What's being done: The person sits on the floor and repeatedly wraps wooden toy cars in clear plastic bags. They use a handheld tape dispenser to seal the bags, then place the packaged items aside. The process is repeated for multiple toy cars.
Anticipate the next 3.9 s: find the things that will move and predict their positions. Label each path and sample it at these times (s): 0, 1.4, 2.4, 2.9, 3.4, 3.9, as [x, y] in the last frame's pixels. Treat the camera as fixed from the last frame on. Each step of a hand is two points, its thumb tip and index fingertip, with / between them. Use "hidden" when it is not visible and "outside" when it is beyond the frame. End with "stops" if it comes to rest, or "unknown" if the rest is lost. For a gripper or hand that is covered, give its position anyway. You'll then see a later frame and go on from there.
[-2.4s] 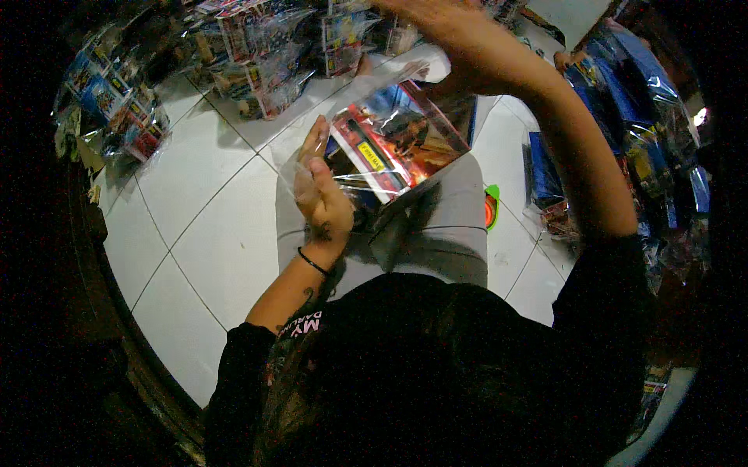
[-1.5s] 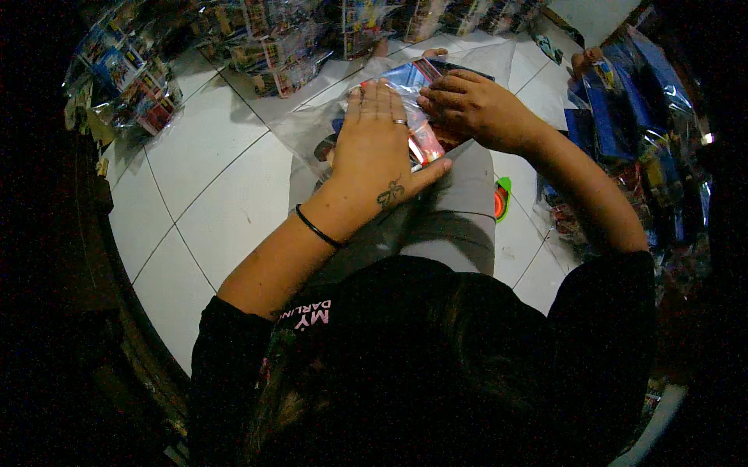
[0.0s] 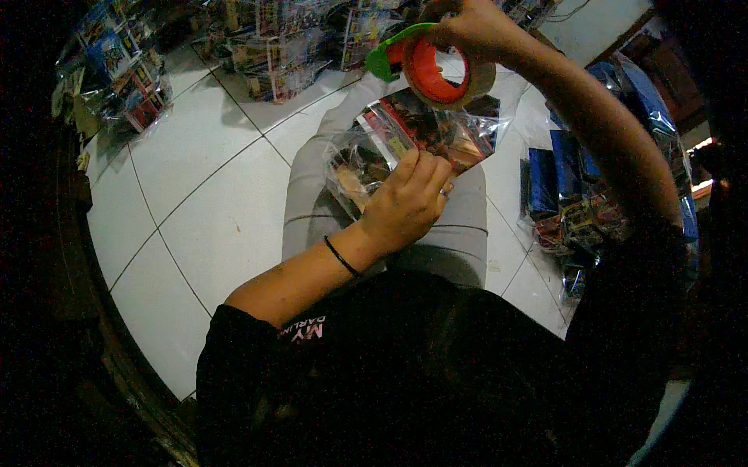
wooden toy truck in clear plastic bag: [409, 146] [412, 126] [403, 130] [425, 132] [392, 157] [396, 150]
green and orange tape dispenser: [435, 67] [462, 228] hidden hidden hidden hidden
left hand: [438, 193]/[430, 177] [423, 191]/[452, 163] [443, 59]/[418, 50] [246, 84]/[233, 109] [248, 150]/[242, 167] [397, 137]/[384, 138]
right hand: [421, 37]/[435, 25] [475, 251]/[476, 219] [397, 220]/[411, 180] [508, 130]/[494, 122] [415, 149]/[416, 117] [419, 133]/[416, 127]

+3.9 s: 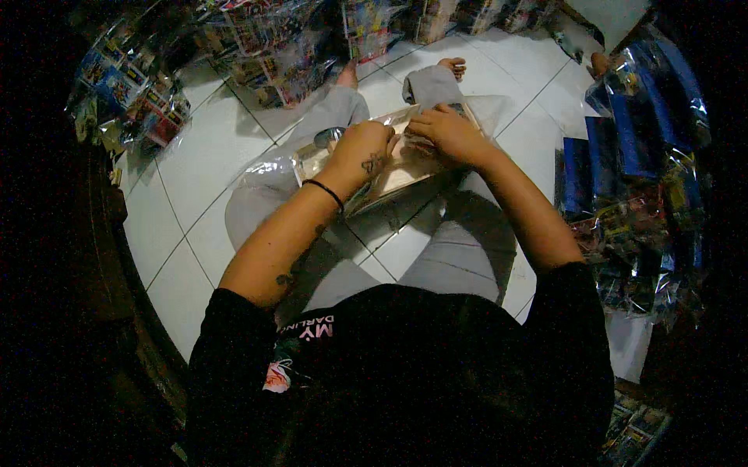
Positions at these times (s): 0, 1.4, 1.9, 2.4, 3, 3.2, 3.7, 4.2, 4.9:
wooden toy truck in clear plastic bag: [392, 158] [393, 161] [387, 164] [373, 146] [398, 184] [390, 185] [401, 202] stops
green and orange tape dispenser: hidden [416, 86] [410, 93] [458, 277] [461, 48] [468, 46] [495, 145] [494, 192] [492, 208]
left hand: [395, 142]/[383, 142] [395, 147]/[393, 148] [399, 149]/[396, 149] [376, 123]/[373, 125] [420, 190]/[417, 192] [430, 208]/[421, 201] [429, 157]/[389, 91] [415, 116]/[413, 104] [404, 88]/[405, 94]
right hand: [419, 135]/[415, 128] [428, 71]/[421, 51] [396, 77]/[406, 70] [470, 289]/[470, 258] [484, 27]/[471, 14] [502, 28]/[487, 33] [537, 160]/[505, 138] [535, 199]/[504, 174] [521, 218]/[494, 205]

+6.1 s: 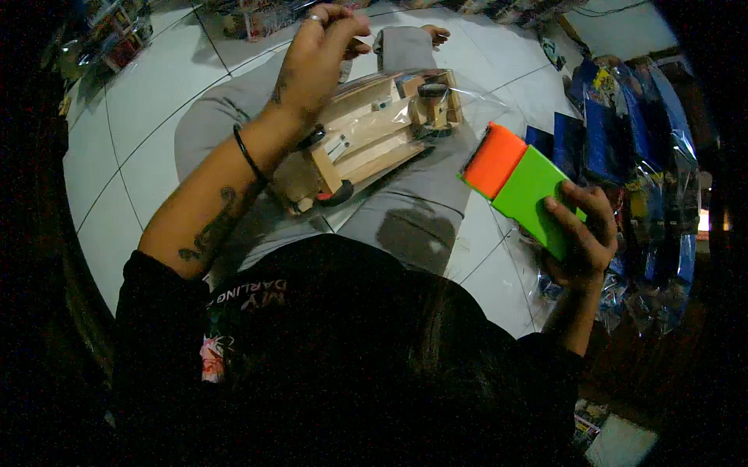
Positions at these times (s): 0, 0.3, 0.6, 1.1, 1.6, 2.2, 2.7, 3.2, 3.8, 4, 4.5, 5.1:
green and orange tape dispenser: [526, 189] [540, 119] [540, 133] [558, 203] [566, 207] [545, 241] [503, 252] [519, 245] [550, 214] [534, 241] [508, 216] [490, 200]
left hand: [381, 40]/[374, 40] [488, 237]/[496, 157] [532, 249]/[501, 140] [541, 276]/[532, 160] [509, 253]/[489, 151] [439, 105]/[455, 122] [477, 184]/[473, 156] [447, 160]/[434, 150] [390, 146]/[410, 158] [368, 148]/[378, 168] [332, 78]/[355, 77] [237, 110]/[255, 142]
right hand: [546, 226]/[547, 194] [570, 131]/[571, 99] [576, 124]/[562, 97] [578, 224]/[575, 195] [595, 226]/[584, 200] [576, 248]/[562, 211] [538, 266]/[508, 250] [562, 257]/[532, 232] [571, 277]/[591, 236] [549, 271]/[563, 269] [535, 228]/[534, 216] [508, 223]/[493, 199]

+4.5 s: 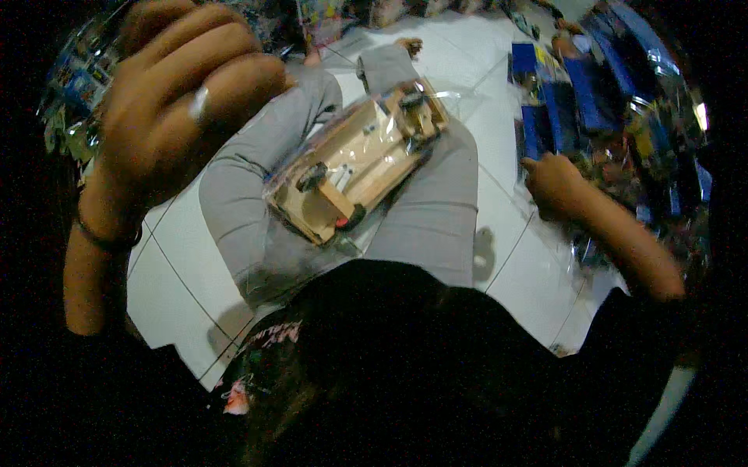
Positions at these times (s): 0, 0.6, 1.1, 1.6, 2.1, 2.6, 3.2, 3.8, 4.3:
wooden toy truck in clear plastic bag: [356, 161] [356, 161] [356, 161] [356, 161] [356, 161] [356, 161] [347, 158] [349, 141] [343, 132]
green and orange tape dispenser: [515, 198] [500, 189] [482, 214] [488, 202] stops
left hand: [309, 123]/[324, 118] [247, 164]/[269, 188] [348, 135]/[338, 89] [416, 85]/[395, 53] [264, 181]/[305, 122] [217, 165]/[244, 127] [175, 314]/[157, 289] [352, 125]/[346, 125] [339, 111]/[333, 113]
right hand: [546, 203]/[543, 191] [522, 206]/[502, 187] [486, 217]/[494, 214] [437, 89]/[406, 64] [256, 126]/[243, 26] [189, 157]/[206, 63] [394, 153]/[368, 139] [366, 113]/[368, 106] [495, 188]/[526, 172]

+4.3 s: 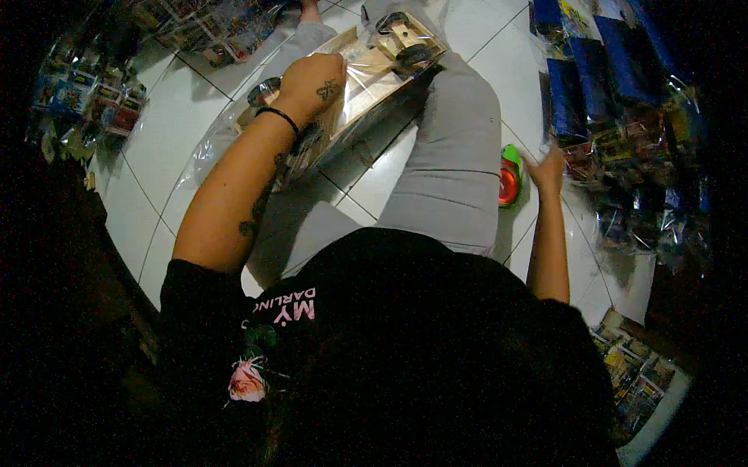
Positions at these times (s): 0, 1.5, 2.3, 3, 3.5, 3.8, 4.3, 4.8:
wooden toy truck in clear plastic bag: [345, 93] [336, 109] [349, 92] [347, 94] [387, 104] [390, 104] [380, 114] [389, 113]
green and orange tape dispenser: [510, 177] [345, 37] [421, 143] [490, 111] stops
left hand: [338, 71]/[331, 74] [360, 74]/[357, 75] [342, 70]/[339, 75] [350, 45]/[356, 79] [321, 108]/[346, 109] [332, 92]/[340, 83] [388, 208]/[409, 127] [386, 210]/[411, 127]
right hand: [520, 150]/[553, 134] [384, 29]/[381, 2] [438, 158]/[438, 119] [348, 137]/[398, 77] [423, 31]/[408, 32] [371, 12]/outside outside/[352, 6] [426, 198]/[406, 162]

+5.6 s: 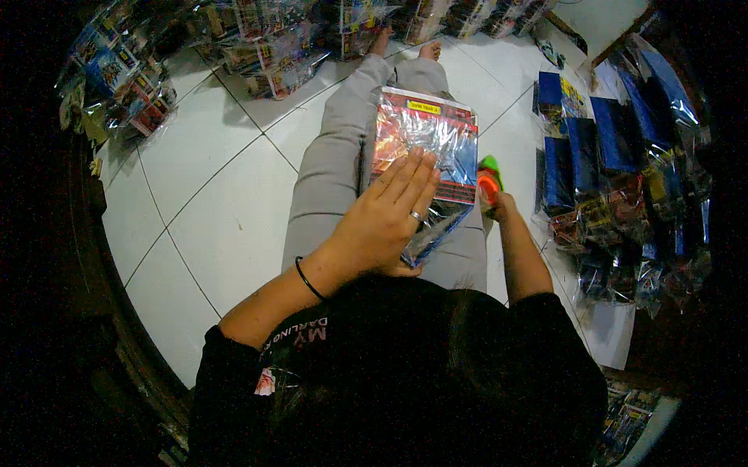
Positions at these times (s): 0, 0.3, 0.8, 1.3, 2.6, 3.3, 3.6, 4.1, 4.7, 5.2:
wooden toy truck in clear plastic bag: [425, 158] [425, 162] [423, 165] [421, 170] [425, 168] [423, 144] [436, 172] [410, 150] [413, 143] [426, 140]
green and orange tape dispenser: [490, 183] [528, 115] [488, 192] [488, 192] [485, 192] [506, 78] [385, 122] [474, 125] [506, 203] [494, 199]
left hand: [423, 253]/[436, 171] [420, 253]/[437, 172] [404, 105]/[409, 80] [449, 85]/[451, 65] [419, 228]/[443, 176] [421, 238]/[443, 157] [419, 245]/[435, 156] [412, 254]/[425, 188] [399, 239]/[418, 176] [471, 117]/[448, 95]
right hand: [490, 179]/[483, 182] [540, 127]/[543, 118] [491, 143]/[514, 122] [436, 99]/[430, 95] [493, 190]/[521, 189] [534, 101]/[550, 52] [370, 139]/[372, 109] [518, 151]/[480, 116] [512, 214]/[502, 209] [511, 178]/[524, 164]

